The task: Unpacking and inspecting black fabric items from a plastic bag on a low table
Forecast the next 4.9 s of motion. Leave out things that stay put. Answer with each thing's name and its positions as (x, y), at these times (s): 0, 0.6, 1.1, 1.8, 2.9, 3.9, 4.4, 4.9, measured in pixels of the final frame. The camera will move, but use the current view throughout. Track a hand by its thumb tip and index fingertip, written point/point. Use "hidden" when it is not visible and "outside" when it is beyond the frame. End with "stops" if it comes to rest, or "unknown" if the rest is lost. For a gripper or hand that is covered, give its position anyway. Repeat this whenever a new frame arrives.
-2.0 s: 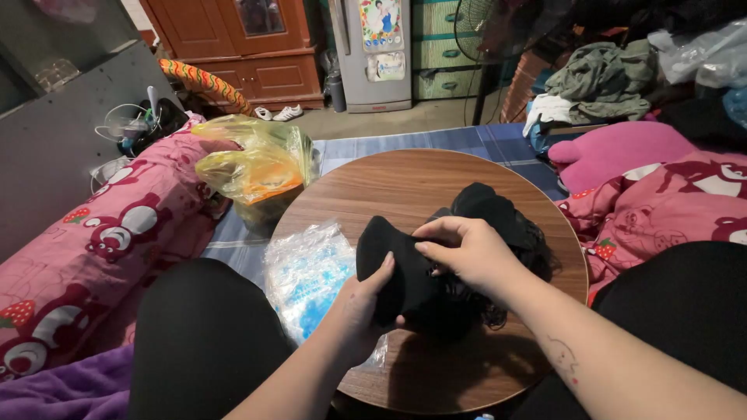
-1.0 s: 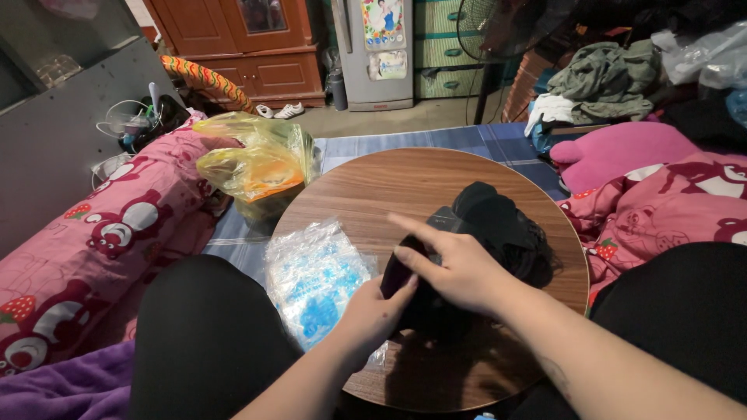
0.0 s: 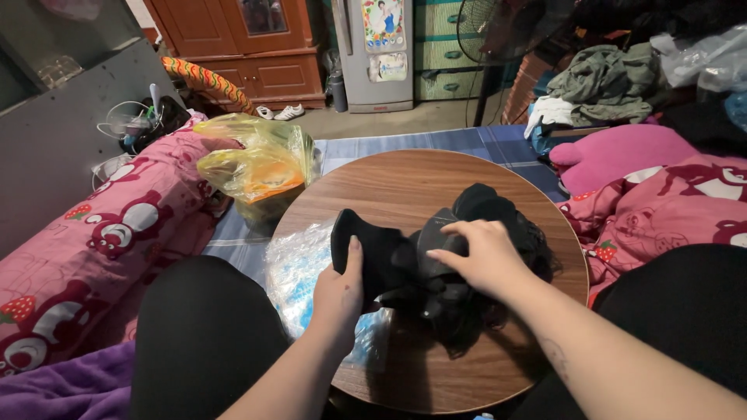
stack of black face masks: (371, 257) (374, 260) (380, 264) (376, 264) (383, 271) (403, 281) (410, 294) (374, 254)
black face mask: (439, 239) (443, 243) (443, 244) (441, 220) (389, 259) hidden hidden hidden
left hand: (355, 239)/(375, 262) (358, 243)/(375, 261) (363, 245)/(380, 276) (354, 243)/(378, 272) (346, 233)/(404, 243) (401, 256)/(412, 278) (416, 274)/(401, 311) (356, 227)/(372, 269)
right hand: (432, 257)/(443, 233) (455, 259)/(478, 238) (458, 254)/(468, 259) (452, 214)/(465, 220) (406, 259)/(401, 244) (412, 253)/(398, 239) (402, 259)/(388, 255) (424, 260)/(422, 248)

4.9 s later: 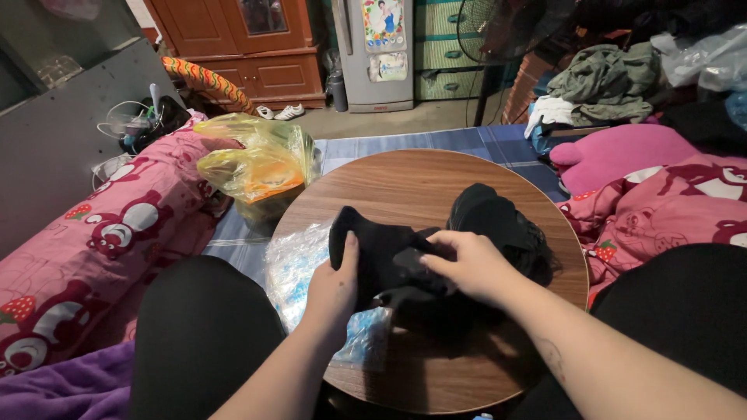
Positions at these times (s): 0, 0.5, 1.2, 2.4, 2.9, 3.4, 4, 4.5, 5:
stack of black face masks: (373, 254) (348, 254) (357, 254) (361, 258) (387, 271) (399, 272) (402, 280) (414, 296) (409, 277)
black face mask: hidden (418, 263) (422, 264) (455, 217) (397, 263) (399, 269) hidden hidden hidden
left hand: (355, 227)/(372, 269) (329, 233)/(355, 254) (338, 236)/(363, 257) (344, 236)/(371, 254) (336, 240)/(395, 246) (394, 248)/(418, 266) (407, 256)/(416, 275) (417, 271)/(412, 303) (391, 248)/(400, 278)
right hand: (424, 259)/(421, 247) (424, 283)/(440, 254) (419, 292)/(440, 246) (460, 207)/(470, 182) (411, 247)/(411, 230) (410, 253)/(409, 237) (412, 254)/(401, 240) (403, 261)/(387, 250) (424, 281)/(418, 255)

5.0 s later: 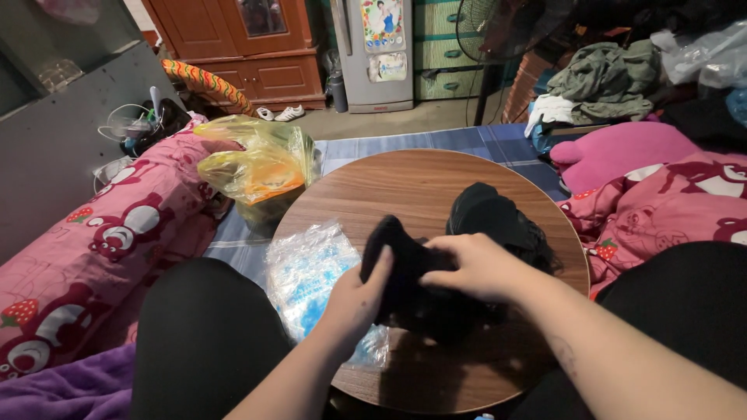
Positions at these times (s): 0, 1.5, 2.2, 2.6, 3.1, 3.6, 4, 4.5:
stack of black face masks: (409, 278) (422, 271) (423, 273) (407, 303) (415, 284) (428, 256) (429, 291) (439, 300)
clear plastic bag: (313, 286) (327, 286) (331, 290) (363, 249) (389, 242) (386, 240) (375, 269) (376, 277)
left hand: (390, 248)/(400, 278) (376, 336)/(351, 331) (336, 306)/(340, 314) (379, 287)/(386, 272) (392, 299)/(393, 286) (363, 243)/(389, 261) (355, 245)/(360, 243) (345, 240)/(326, 236)
right hand: (424, 282)/(418, 256) (427, 239)/(420, 243) (427, 243)/(421, 248) (401, 266)/(387, 262) (413, 255)/(408, 260) (438, 219)/(427, 226) (418, 253)/(412, 256) (417, 272)/(415, 275)

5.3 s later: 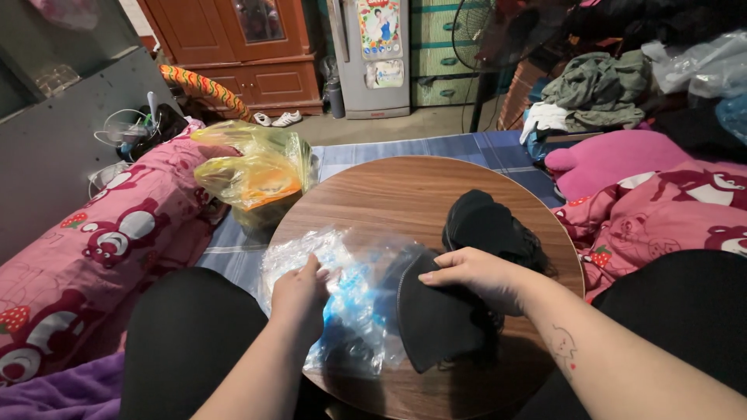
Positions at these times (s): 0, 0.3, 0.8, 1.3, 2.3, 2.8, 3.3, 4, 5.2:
stack of black face masks: (441, 310) (445, 308) (458, 313) (431, 288) (410, 303) (425, 297) (434, 291) (429, 289) (405, 261)
clear plastic bag: (368, 286) (375, 286) (385, 280) (346, 241) (390, 256) (407, 248) (398, 247) (402, 251) (405, 257)
left hand: (312, 254)/(316, 270) (331, 238)/(352, 259) (349, 251)/(366, 256) (283, 227)/(306, 224) (375, 252)/(391, 256) (391, 261)/(410, 245) (410, 277)/(424, 253) (409, 275)/(423, 254) (454, 301)/(467, 278)
right hand: (420, 283)/(424, 290) (424, 280)/(427, 287) (434, 283)/(459, 286) (438, 253)/(437, 256) (399, 285)/(400, 275) (412, 257)/(408, 270) (429, 238)/(431, 255) (420, 258)/(418, 257) (429, 253)/(424, 265)

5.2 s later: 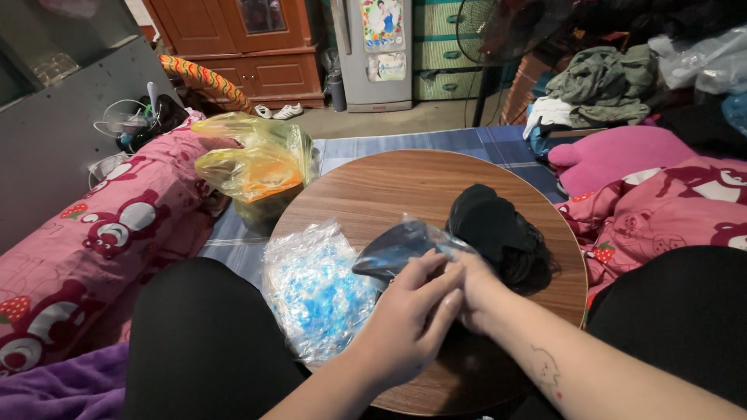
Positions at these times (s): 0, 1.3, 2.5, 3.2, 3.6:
stack of black face masks: (406, 257) (411, 274) (424, 267) (378, 242) (410, 271)
clear plastic bag: (406, 252) (411, 270) (422, 263) (378, 240) (412, 273)
left hand: (457, 297)/(470, 273) (364, 246)/(376, 260) (391, 245)/(412, 263) (354, 238)/(373, 245) (358, 242)/(365, 247)
right hand: (430, 249)/(425, 261) (428, 227)/(427, 237) (436, 224)/(433, 224) (410, 249)/(407, 251) (440, 270)/(436, 267)

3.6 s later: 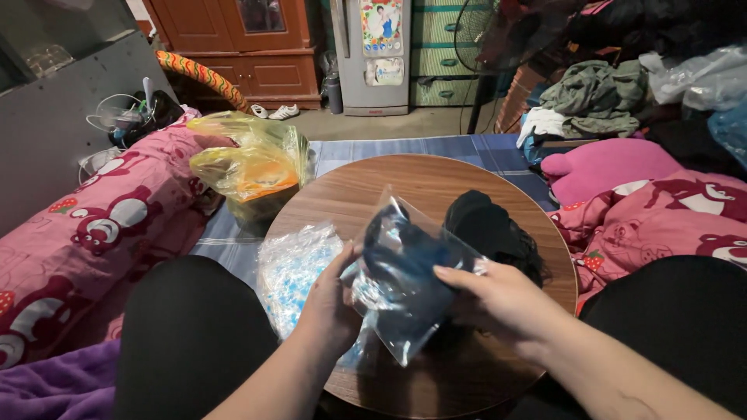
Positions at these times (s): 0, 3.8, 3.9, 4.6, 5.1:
black face mask: hidden (415, 275) (415, 275) (404, 276) (426, 242)
left hand: (355, 244)/(362, 249) (381, 285)/(388, 288) (379, 286)/(385, 288) (363, 285)/(371, 283) (353, 274)/(366, 278)

